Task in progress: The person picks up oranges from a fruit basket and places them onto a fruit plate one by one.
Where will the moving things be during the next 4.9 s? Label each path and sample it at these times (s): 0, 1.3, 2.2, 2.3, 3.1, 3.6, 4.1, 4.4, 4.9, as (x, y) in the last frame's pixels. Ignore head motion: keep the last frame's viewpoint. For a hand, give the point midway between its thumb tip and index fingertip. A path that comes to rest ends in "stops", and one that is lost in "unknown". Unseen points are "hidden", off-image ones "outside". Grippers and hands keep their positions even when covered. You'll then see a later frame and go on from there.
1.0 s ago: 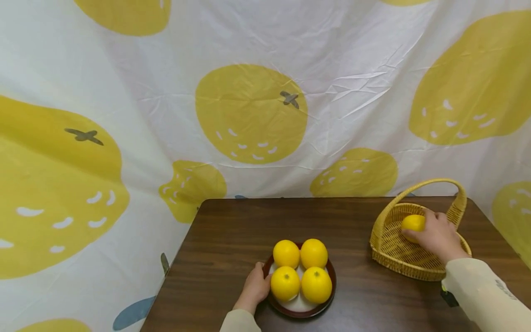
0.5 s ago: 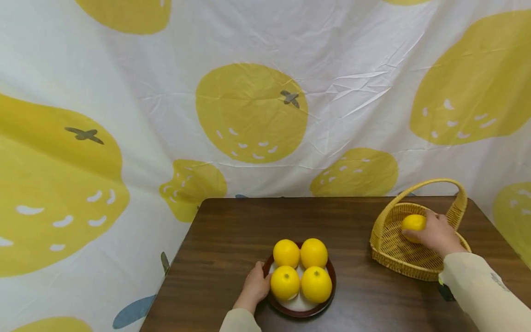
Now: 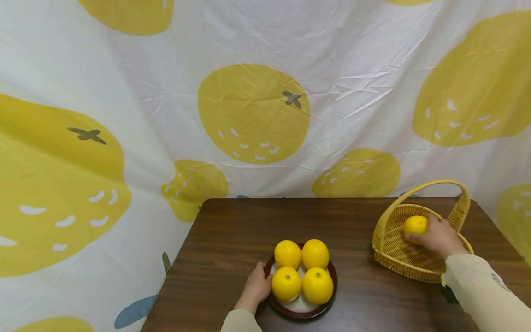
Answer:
yellow orange: (417, 227) (419, 229) (423, 231) (424, 232) (420, 238) (418, 240) (404, 243) (397, 245) (390, 246)
right hand: (403, 221) (405, 223) (406, 223) (406, 223) (404, 229) (401, 231) (389, 234) (380, 237) (374, 237)

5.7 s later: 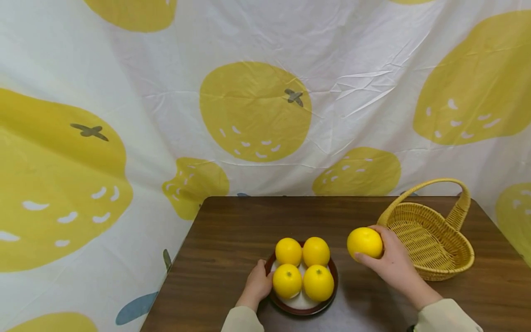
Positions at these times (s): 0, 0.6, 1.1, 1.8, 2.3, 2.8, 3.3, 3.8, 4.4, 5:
yellow orange: (364, 244) (346, 243) (331, 245) (314, 246) (308, 247) (304, 251) (303, 253) (301, 256) (301, 258) hidden
right hand: (350, 235) (333, 233) (319, 235) (303, 236) (298, 237) (294, 241) (293, 242) (292, 245) (292, 248) unknown

